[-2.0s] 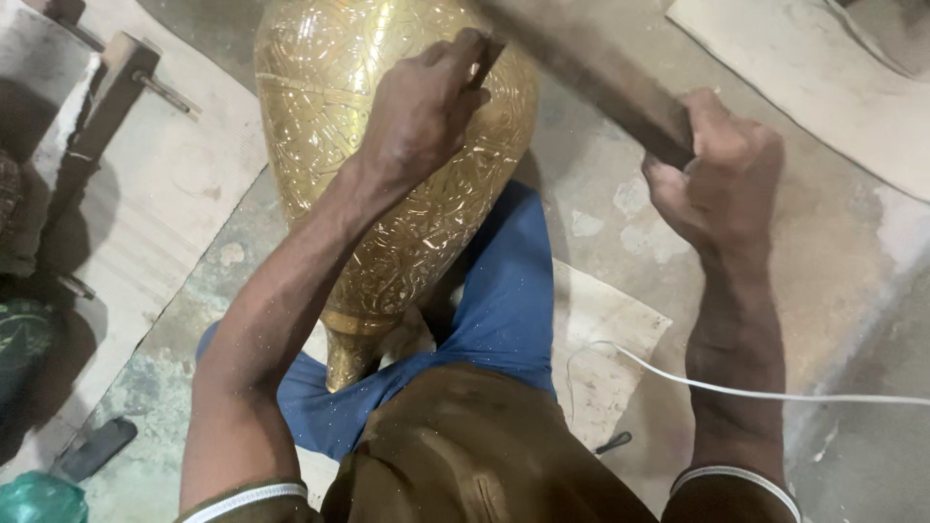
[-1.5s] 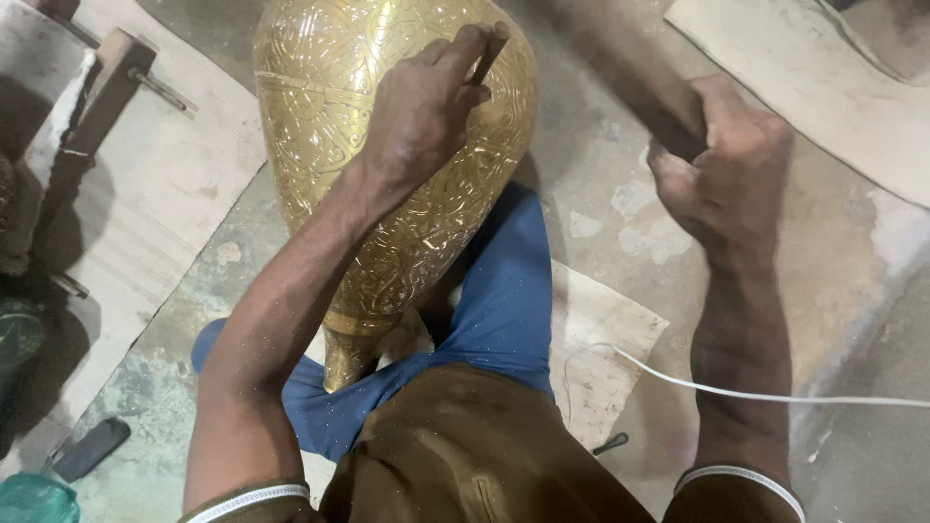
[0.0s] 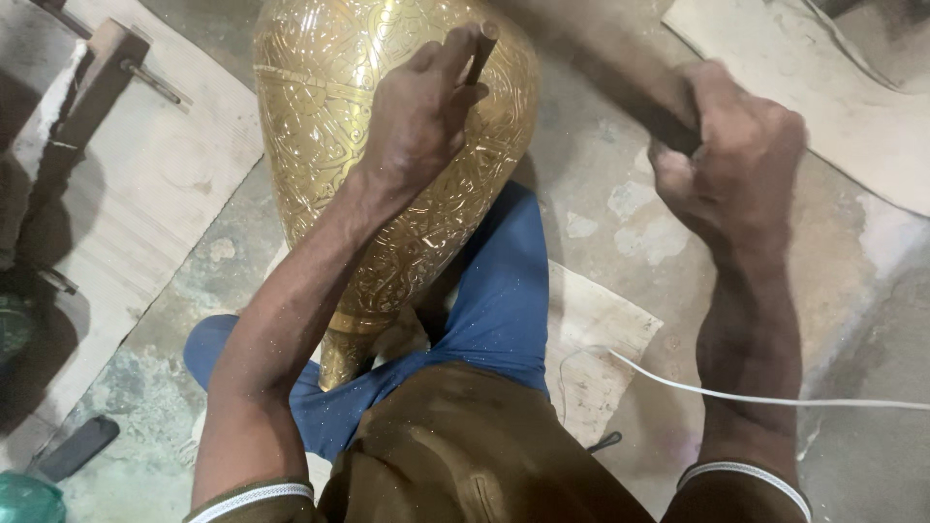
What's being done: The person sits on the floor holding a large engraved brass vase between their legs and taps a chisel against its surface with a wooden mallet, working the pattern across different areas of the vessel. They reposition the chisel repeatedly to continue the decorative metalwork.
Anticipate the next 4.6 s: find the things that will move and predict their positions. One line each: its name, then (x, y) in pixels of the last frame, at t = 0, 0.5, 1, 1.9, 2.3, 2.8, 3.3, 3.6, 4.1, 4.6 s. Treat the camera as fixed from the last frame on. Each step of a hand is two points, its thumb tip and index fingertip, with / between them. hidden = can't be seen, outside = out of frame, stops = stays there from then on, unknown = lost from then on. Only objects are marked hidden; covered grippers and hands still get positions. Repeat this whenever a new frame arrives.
small metal chisel: (480, 54) (473, 56) (471, 61) (464, 71) (468, 59) (465, 59) (460, 65) stops
flat wooden mallet stick: (596, 61) (613, 59) (615, 58) (532, 60) (634, 63) (671, 62) (612, 63) (648, 67) (607, 58) (573, 62)
left hand: (488, 84)/(482, 36) (480, 81)/(473, 32) (477, 81)/(470, 48) (475, 86)/(463, 40) (475, 82)/(466, 43) (474, 85)/(465, 37) (466, 83)/(461, 45) (469, 86)/(459, 42) (468, 81)/(461, 58) (469, 87)/(460, 46)
right hand: (653, 128)/(669, 97) (631, 124)/(660, 85) (635, 127)/(660, 93) (646, 144)/(657, 106) (652, 132)/(676, 93) (648, 115)/(679, 85) (640, 136)/(663, 100) (630, 122)/(662, 90) (624, 117)/(648, 74) (647, 120)/(664, 93)

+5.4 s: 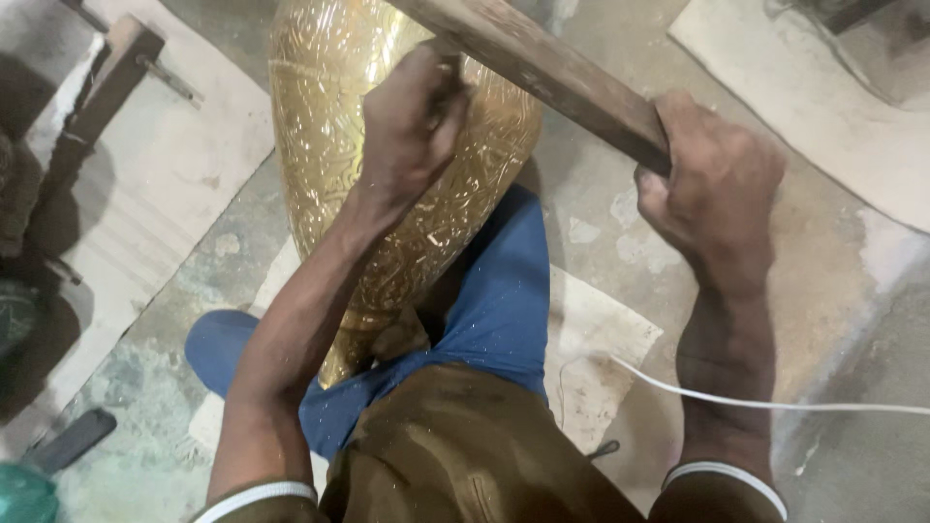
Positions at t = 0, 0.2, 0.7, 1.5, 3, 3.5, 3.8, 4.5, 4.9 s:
large engraved brass vase: (401, 153) (401, 153) (409, 130) (412, 124) (425, 113) stops
small metal chisel: (443, 84) (364, 42) (253, 23) (248, 34) (486, 43) (487, 57) (481, 61) (491, 44) (492, 43)
flat wooden mallet stick: (538, 65) (630, 70) (598, 29) (569, 18) (646, 22) (645, 48) (546, 63) (624, 32) (632, 36)
left hand: (462, 70)/(452, 56) (389, 50)/(365, 34) (279, 19)/(260, 14) (261, 20)/(248, 21) (487, 63)/(482, 36) (481, 85)/(488, 47) (477, 78)/(483, 57) (484, 63)/(485, 38) (479, 62)/(483, 42)
right hand: (641, 156)/(660, 126) (601, 171)/(616, 153) (549, 100)/(558, 62) (547, 88)/(534, 73) (598, 169)/(621, 135) (618, 134)/(637, 119) (620, 147)/(639, 128) (628, 141)/(649, 116) (629, 140)/(652, 120)

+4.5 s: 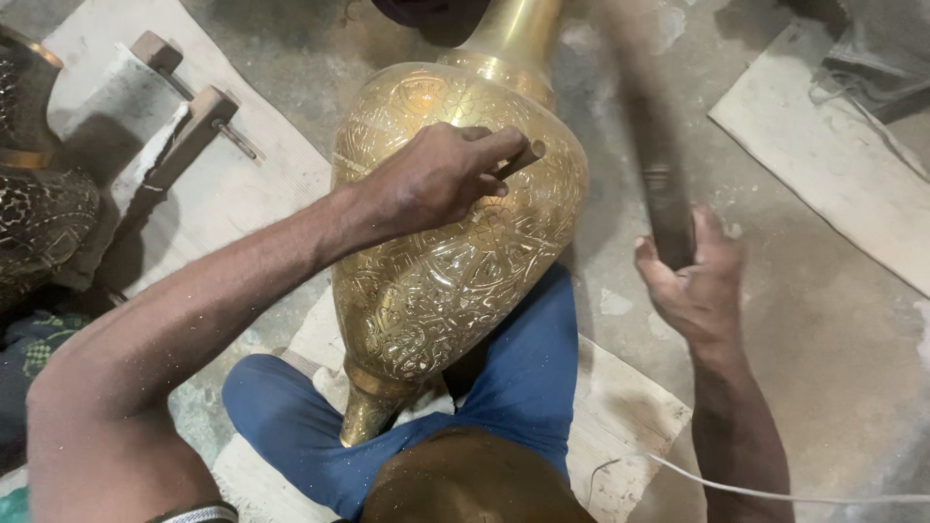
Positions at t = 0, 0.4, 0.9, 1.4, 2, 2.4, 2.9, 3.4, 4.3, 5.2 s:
small metal chisel: (517, 163) (518, 159) (519, 156) (519, 149) (514, 149) (514, 145) (518, 139) (520, 132) (518, 128) (520, 124)
flat wooden mallet stick: (651, 145) (659, 149) (608, 170) (593, 143) (579, 144) (579, 137) (622, 123) (650, 117) (585, 111) (584, 106)
left hand: (509, 178)/(511, 158) (506, 174)/(510, 158) (507, 180)/(509, 154) (508, 177)/(509, 155) (507, 172)/(508, 143) (510, 167)/(510, 142) (513, 162)/(518, 136) (511, 162)/(514, 133) (512, 158)/(517, 123) (511, 154)/(512, 125)
right hand: (652, 246)/(674, 226) (653, 245)/(677, 229) (645, 246)/(668, 222) (642, 239)/(664, 216) (651, 236)/(671, 221) (647, 233)/(669, 219) (650, 227)/(667, 196) (644, 216)/(660, 192) (645, 204)/(670, 177) (642, 200)/(667, 171)

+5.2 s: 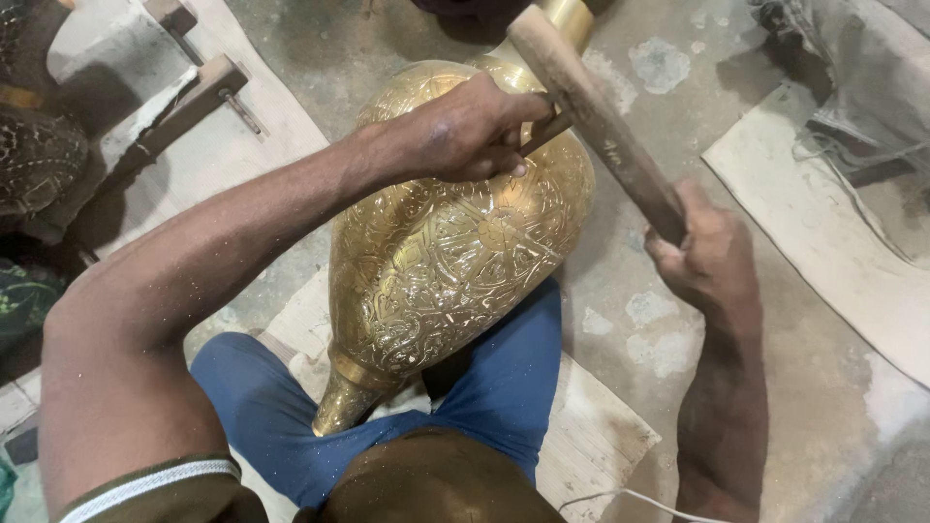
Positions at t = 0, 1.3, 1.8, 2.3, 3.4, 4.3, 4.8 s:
small metal chisel: (542, 135) (542, 130) (536, 124) (533, 119) (486, 178) (491, 185) (494, 176)
flat wooden mallet stick: (599, 128) (682, 103) (687, 85) (667, 74) (620, 207) (553, 201) (602, 213)
left hand: (530, 163)/(535, 135) (525, 157)/(535, 129) (525, 159)/(530, 123) (524, 158)/(524, 124) (507, 192)/(502, 172) (509, 182)/(509, 159) (510, 191)/(504, 168)
right hand: (642, 223)/(668, 200) (649, 211)/(668, 173) (645, 201)/(667, 173) (647, 202)/(669, 137) (616, 326)/(676, 279) (634, 293)/(665, 265) (616, 278)/(657, 243)

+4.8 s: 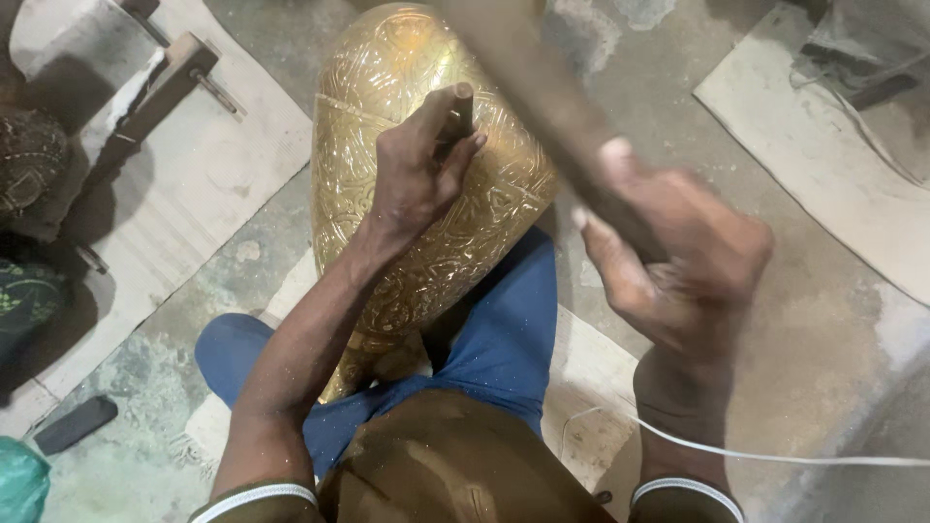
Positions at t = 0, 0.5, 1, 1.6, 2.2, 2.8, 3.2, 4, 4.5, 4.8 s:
small metal chisel: (461, 113) (454, 92) (552, 163) (554, 169) (554, 160) (552, 158) (557, 154) (555, 148) stops
flat wooden mallet stick: (549, 109) (739, 155) (672, 171) (634, 182) (692, 177) (707, 168) (790, 188) (693, 162) (660, 161) (681, 163)
left hand: (480, 129)/(470, 103) (478, 104)/(468, 80) (530, 170)/(567, 156) (534, 168)/(562, 164) (530, 152)/(560, 152) (528, 159)/(563, 149) (525, 162)/(569, 145) (524, 152)/(561, 139) (524, 156)/(550, 141) (526, 147)/(561, 134)
right hand: (574, 183)/(604, 129) (600, 274)/(616, 253) (586, 277)/(607, 264) (605, 280)/(624, 273) (612, 262)/(628, 259) (608, 256)/(624, 254) (629, 255)/(645, 256) (622, 255)/(638, 249) (617, 262)/(630, 258) (617, 264)/(633, 248)

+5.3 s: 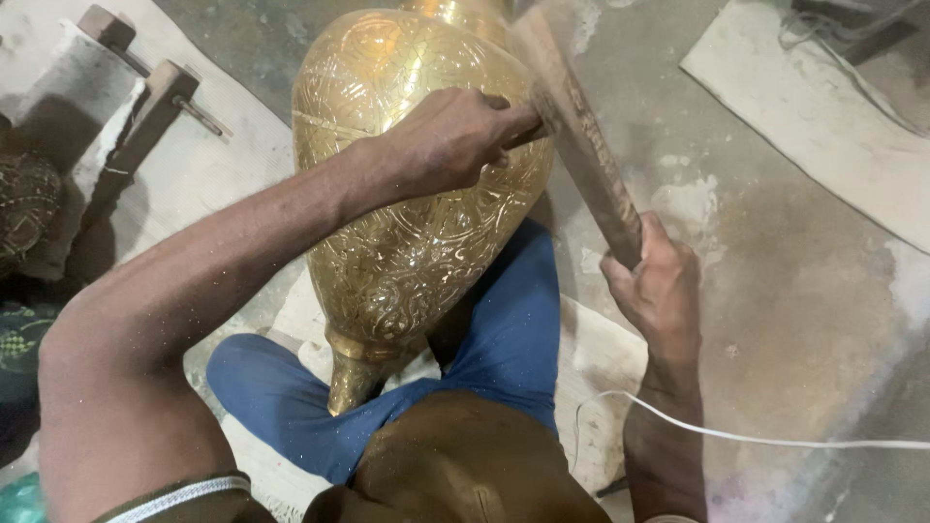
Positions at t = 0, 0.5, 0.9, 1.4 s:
flat wooden mallet stick: (581, 138) (593, 143) (695, 141) (676, 134)
right hand: (607, 249)/(627, 234) (614, 245)/(633, 227) (631, 234)/(657, 217) (626, 235)/(652, 211)

